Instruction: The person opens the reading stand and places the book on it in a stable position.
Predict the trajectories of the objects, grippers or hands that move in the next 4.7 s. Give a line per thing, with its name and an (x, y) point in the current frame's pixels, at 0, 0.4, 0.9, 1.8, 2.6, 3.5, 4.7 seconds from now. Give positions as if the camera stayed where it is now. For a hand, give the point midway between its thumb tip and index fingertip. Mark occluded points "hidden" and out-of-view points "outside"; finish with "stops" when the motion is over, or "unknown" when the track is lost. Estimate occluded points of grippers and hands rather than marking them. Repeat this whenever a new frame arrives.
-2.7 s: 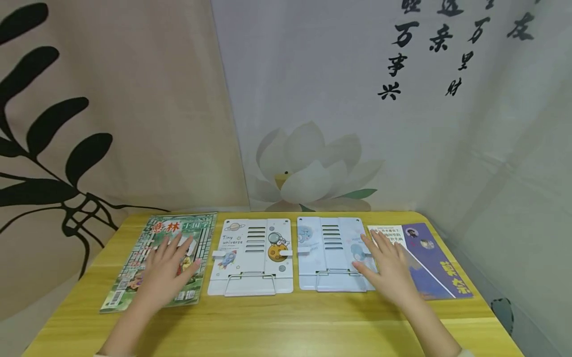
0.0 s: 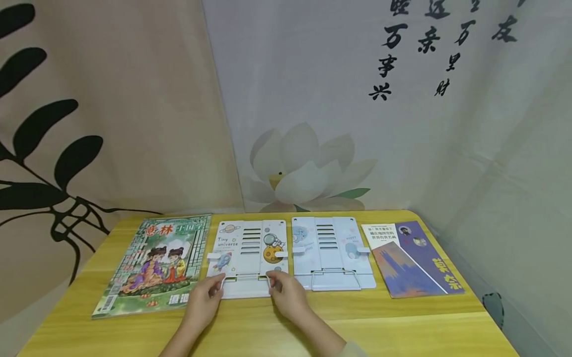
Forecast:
left hand: (219, 283) (219, 285) (213, 267) (213, 233) (217, 236) (208, 223) (206, 208)
right hand: (263, 282) (262, 283) (273, 262) (279, 233) (277, 236) (280, 224) (269, 246)

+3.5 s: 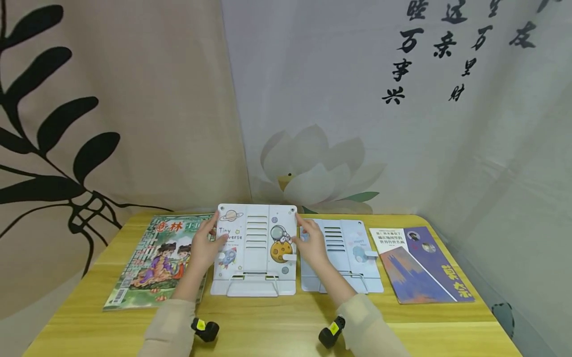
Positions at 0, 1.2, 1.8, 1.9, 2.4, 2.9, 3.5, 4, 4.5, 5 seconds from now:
white reading stand with astronaut print: (256, 250) (250, 251) (246, 256) (246, 256) (244, 259) (244, 257) (245, 255) (244, 254) (246, 255) (252, 257)
left hand: (218, 221) (216, 207) (228, 197) (230, 200) (233, 213) (229, 211) (229, 208) (229, 208) (233, 208) (253, 211)
right hand: (288, 224) (278, 246) (249, 262) (246, 262) (238, 264) (261, 262) (266, 266) (267, 266) (268, 263) (271, 261)

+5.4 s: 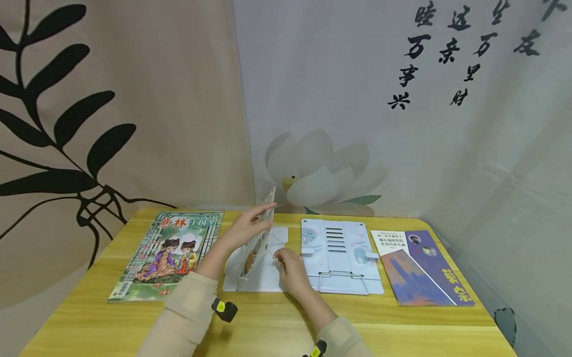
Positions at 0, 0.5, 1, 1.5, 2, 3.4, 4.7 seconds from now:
white reading stand with astronaut print: (256, 252) (261, 251) (259, 247) (259, 251) (254, 256) (255, 248) (257, 237)
left hand: (269, 213) (278, 216) (275, 193) (281, 199) (264, 201) (229, 204) (205, 217)
right hand: (272, 260) (273, 260) (272, 249) (261, 252) (270, 254) (288, 215) (275, 232)

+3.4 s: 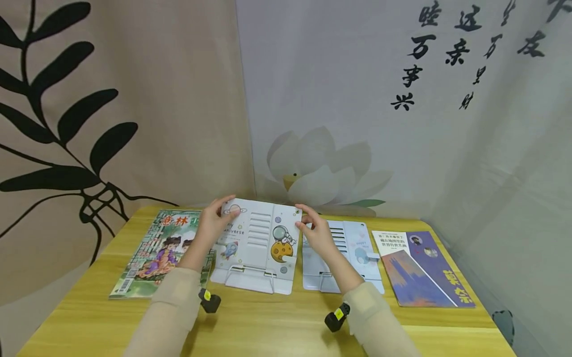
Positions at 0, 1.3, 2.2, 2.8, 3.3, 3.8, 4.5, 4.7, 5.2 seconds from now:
white reading stand with astronaut print: (257, 246) (264, 231) stops
green illustrated magazine: (170, 252) (170, 252) (170, 252) (171, 251) (168, 253) (169, 251) (158, 252) (156, 246) (172, 226)
left hand: (232, 203) (208, 215) (145, 243) (136, 253) (137, 256) (129, 255) (110, 264) (107, 261) (119, 246)
right hand: (290, 213) (278, 230) (216, 273) (199, 277) (199, 281) (196, 283) (193, 279) (194, 274) (214, 251)

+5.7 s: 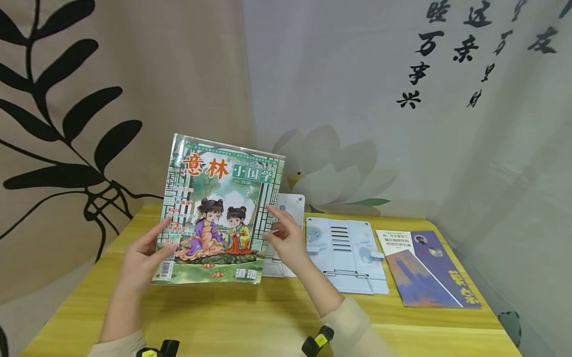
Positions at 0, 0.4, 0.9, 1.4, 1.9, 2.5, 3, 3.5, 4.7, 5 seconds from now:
green illustrated magazine: (220, 212) (239, 198) (253, 183) (266, 178) (265, 186) (262, 203) (261, 214) stops
left hand: (168, 231) (190, 203) (209, 177) (226, 171) (227, 179) (224, 194) (223, 203) (222, 205) (301, 251) (313, 264)
right hand: (259, 219) (279, 204) (291, 185) (299, 180) (296, 187) (292, 202) (291, 210) (292, 213) (349, 256) (360, 269)

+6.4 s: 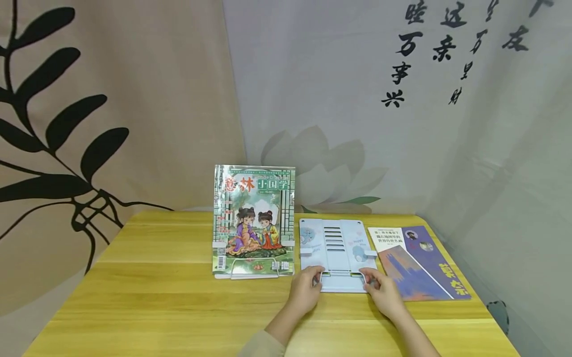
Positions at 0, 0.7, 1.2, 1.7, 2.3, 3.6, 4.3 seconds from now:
light blue reading stand: (337, 255) (337, 256) (338, 256) (337, 256) (338, 256) (344, 251) (350, 253)
left hand: (317, 277) (318, 273) (316, 241) (312, 239) (311, 246) (312, 235) (312, 238)
right hand: (355, 278) (359, 274) (363, 249) (356, 243) (355, 245) (365, 238) (368, 226)

